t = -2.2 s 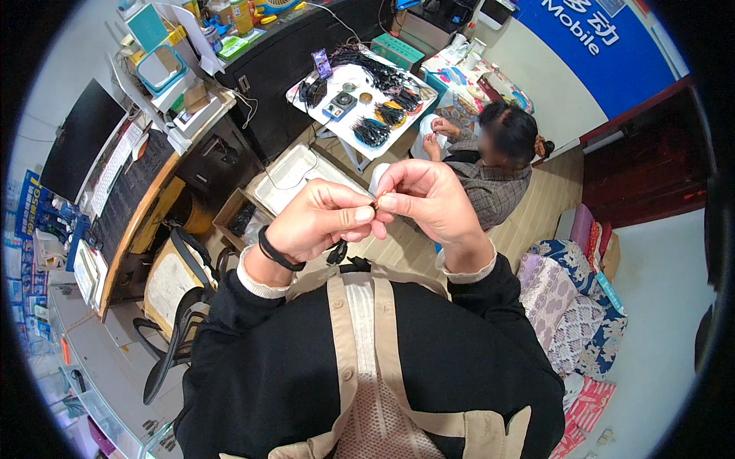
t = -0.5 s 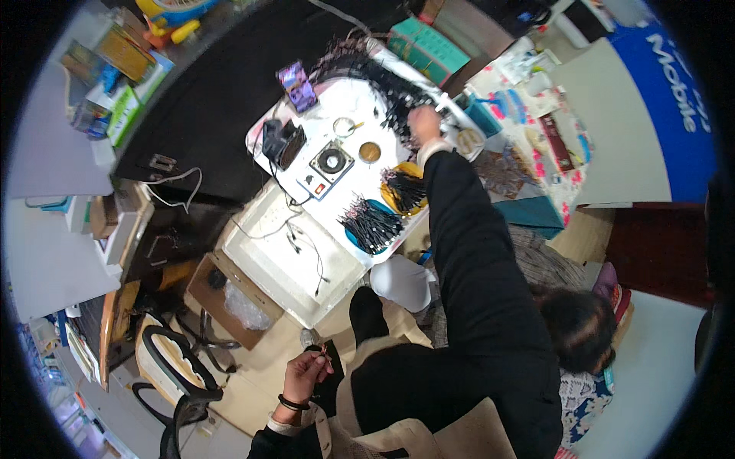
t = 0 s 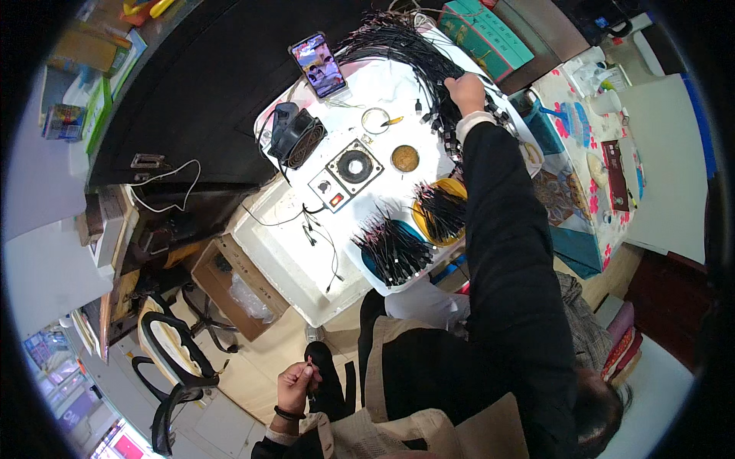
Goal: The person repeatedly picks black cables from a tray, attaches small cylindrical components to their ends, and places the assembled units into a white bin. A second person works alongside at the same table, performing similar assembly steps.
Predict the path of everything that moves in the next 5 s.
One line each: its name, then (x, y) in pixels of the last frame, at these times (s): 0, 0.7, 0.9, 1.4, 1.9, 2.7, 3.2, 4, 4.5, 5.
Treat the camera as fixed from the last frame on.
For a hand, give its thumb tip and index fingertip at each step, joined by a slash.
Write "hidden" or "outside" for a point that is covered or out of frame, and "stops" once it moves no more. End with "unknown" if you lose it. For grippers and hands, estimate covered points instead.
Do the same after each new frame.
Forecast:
black multi-connector cable bunch: (310, 372) outside outside outside outside (342, 453) (361, 421) (375, 409) (369, 406) (373, 400)
long black USB cable: (449, 83) outside outside outside outside hidden hidden hidden hidden hidden
left hand: (308, 366)/(316, 374) (174, 458)/outside outside outside outside (369, 443)/(373, 446) (390, 413)/(392, 415) (403, 396)/(404, 399) (396, 390)/(399, 394) (401, 383)/(405, 387)
right hand: (447, 80)/(460, 83) (291, 450)/(300, 452) outside outside outside (375, 445)/(367, 443) (398, 402)/(391, 398) (411, 388)/(402, 384) (403, 384)/(396, 378) (409, 377)/(402, 373)

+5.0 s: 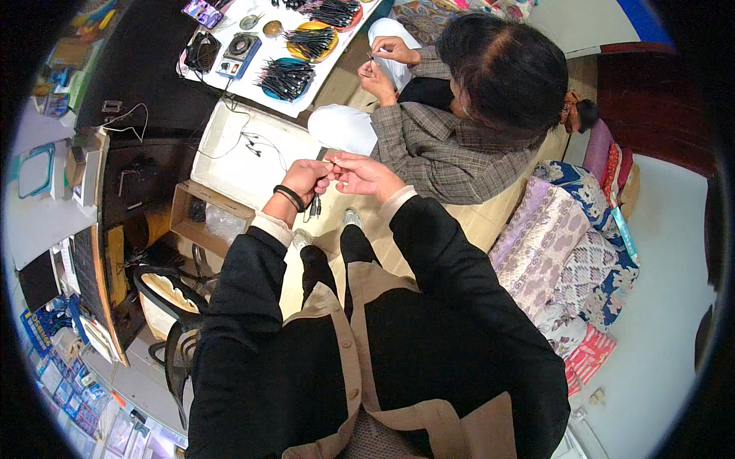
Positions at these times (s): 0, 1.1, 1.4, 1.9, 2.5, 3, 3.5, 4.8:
black multi-connector cable bunch: (316, 200) (310, 208) (298, 242) (269, 367) (257, 417) (266, 366) (255, 386) (252, 414)
left hand: (330, 165)/(336, 170) (325, 173)/(332, 178) (318, 202)/(325, 207) (289, 335)/(302, 338) (273, 399)/(290, 398) (263, 381)/(261, 373) (254, 390)/(264, 378) (250, 414)/(259, 409)
right hand: (336, 158)/(328, 158) (333, 159)/(330, 158) (330, 177)/(340, 196) (340, 321)/(320, 307) (292, 395)/(289, 405) (281, 358)/(279, 351) (273, 394)/(269, 387) (266, 416)/(253, 413)

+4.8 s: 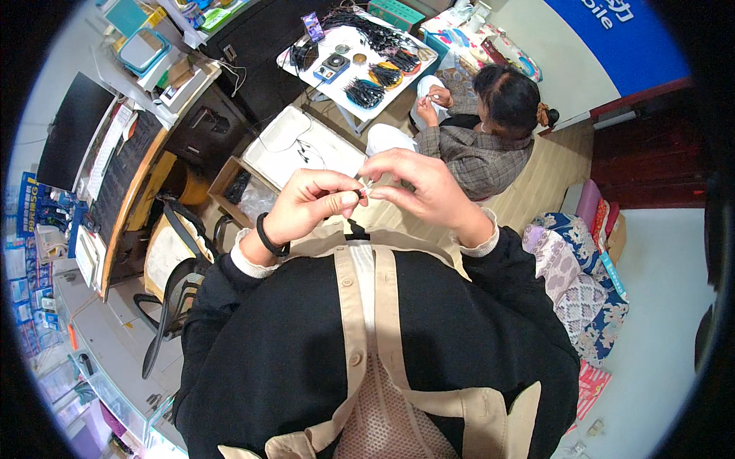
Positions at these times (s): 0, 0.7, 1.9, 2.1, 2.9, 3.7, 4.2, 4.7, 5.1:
black multi-connector cable bunch: (358, 195) (344, 242) (368, 213) (337, 228) (373, 192) (397, 211) (367, 170) (318, 144) (327, 66)
left hand: (354, 199)/(364, 197) (344, 199)/(360, 194) (364, 217)/(373, 211) (356, 206)/(369, 200) (373, 197)/(382, 190) (400, 181)/(414, 176) (368, 174)/(376, 164) (312, 156)/(317, 142) (330, 67)/(328, 66)
right hand: (379, 188)/(377, 171) (385, 190)/(384, 172) (409, 185)/(410, 180) (410, 187)/(412, 172) (397, 194)/(394, 185) (426, 183)/(430, 170) (397, 174)/(398, 152) (332, 150)/(334, 135) (368, 175)/(370, 179)

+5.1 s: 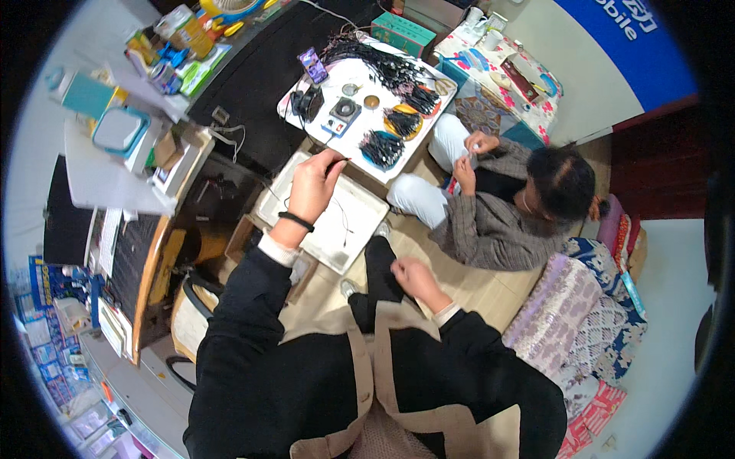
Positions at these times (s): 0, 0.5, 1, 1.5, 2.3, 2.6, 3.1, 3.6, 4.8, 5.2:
black multi-connector cable bunch: (340, 162) (366, 107) (366, 106) (364, 104) (366, 107) (344, 105) (330, 116) (328, 116) (287, 214) (298, 223)
long black USB cable: (343, 218) (349, 189) (356, 208) (356, 202) (358, 206) (315, 168) (311, 172) (306, 176) (286, 258) (298, 249)
left hand: (343, 163)/(341, 161) (366, 108)/(364, 108) (365, 108)/(363, 107) (364, 105)/(361, 105) (364, 109)/(361, 108) (342, 108)/(339, 106) (325, 118)/(323, 118) (323, 116)/(321, 115) (286, 211)/(283, 211) (296, 223)/(295, 224)
right hand: (396, 268)/(398, 270) (394, 269)/(396, 269) (390, 262)/(393, 262) (391, 261)/(393, 263) (394, 260)/(395, 262) (393, 259)/(395, 262) (391, 261)/(394, 263) (389, 260)/(391, 263) (383, 283)/(386, 285) (383, 289)/(386, 291)

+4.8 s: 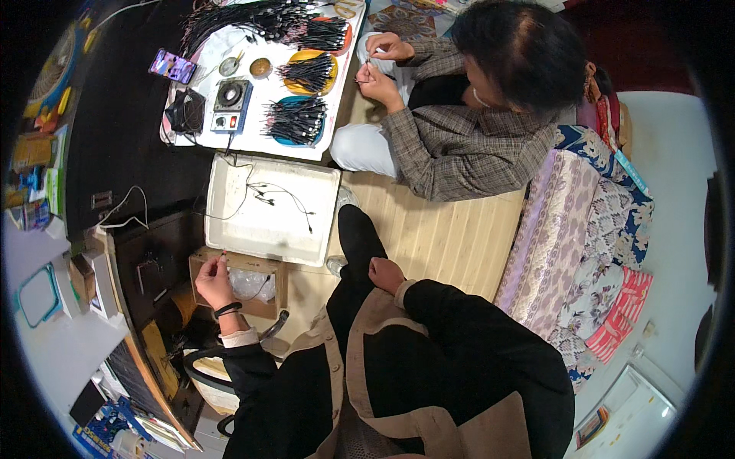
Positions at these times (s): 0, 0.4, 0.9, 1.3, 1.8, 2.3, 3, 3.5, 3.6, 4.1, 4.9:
black multi-connector cable bunch: (223, 264) (241, 263) (252, 250) (260, 241) (271, 240) (276, 230) (284, 237) (261, 195) stops
long black USB cable: (255, 294) (262, 275) (277, 270) (282, 261) (292, 260) (289, 252) (307, 245) (287, 194) stops
short black connector cable: hidden hidden hidden hidden hidden hidden hidden hidden hidden (295, 120) (284, 140)
left hand: (222, 256)/(220, 256) (240, 264)/(239, 264) (250, 251)/(250, 251) (257, 240)/(257, 240) (269, 234)/(268, 235) (274, 222)/(274, 224) (272, 219)/(273, 219) (229, 214)/(234, 224) (234, 219)/(236, 224) (290, 192)/(292, 191) (266, 121)/(274, 117)
right hand: (370, 267)/(373, 267) (372, 274)/(376, 273) (376, 272)/(379, 271) (377, 266)/(381, 266) (380, 262)/(383, 263) (383, 259)/(387, 259) (388, 255)/(392, 255) (376, 236)/(380, 235) (357, 206)/(360, 206) (291, 110)/(298, 109) (305, 80)/(308, 82)

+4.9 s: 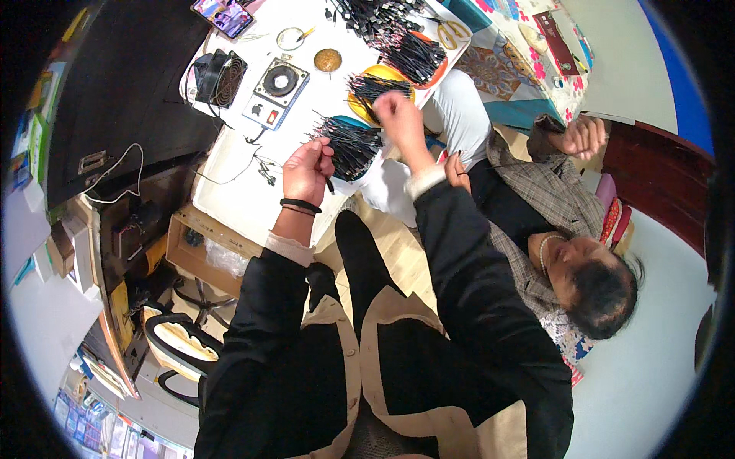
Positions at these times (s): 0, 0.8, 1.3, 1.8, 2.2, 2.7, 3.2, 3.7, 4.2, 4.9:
short black connector cable: (327, 176) (334, 240) (334, 247) (330, 249) (329, 251) (329, 250) (327, 251) (324, 254) stops
short black connector cable: (371, 111) (459, 190) (452, 192) (441, 199) (460, 160) (451, 157) (439, 162) hidden hidden hidden
left hand: (315, 142)/(326, 141) (331, 210)/(338, 210) (334, 216)/(341, 217) (331, 220)/(338, 220) (328, 222)/(335, 222) (330, 224)/(336, 225) (326, 226)/(333, 226) (324, 229)/(331, 229) stops
right hand: (376, 108)/(378, 110) (464, 185)/(459, 193) (454, 191)/(450, 196) (444, 193)/(436, 200) (465, 160)/(462, 158) (448, 160)/(446, 155) (440, 160)/(438, 156) (436, 164)/(437, 160) (436, 160)/(439, 157) (436, 159)/(436, 154)

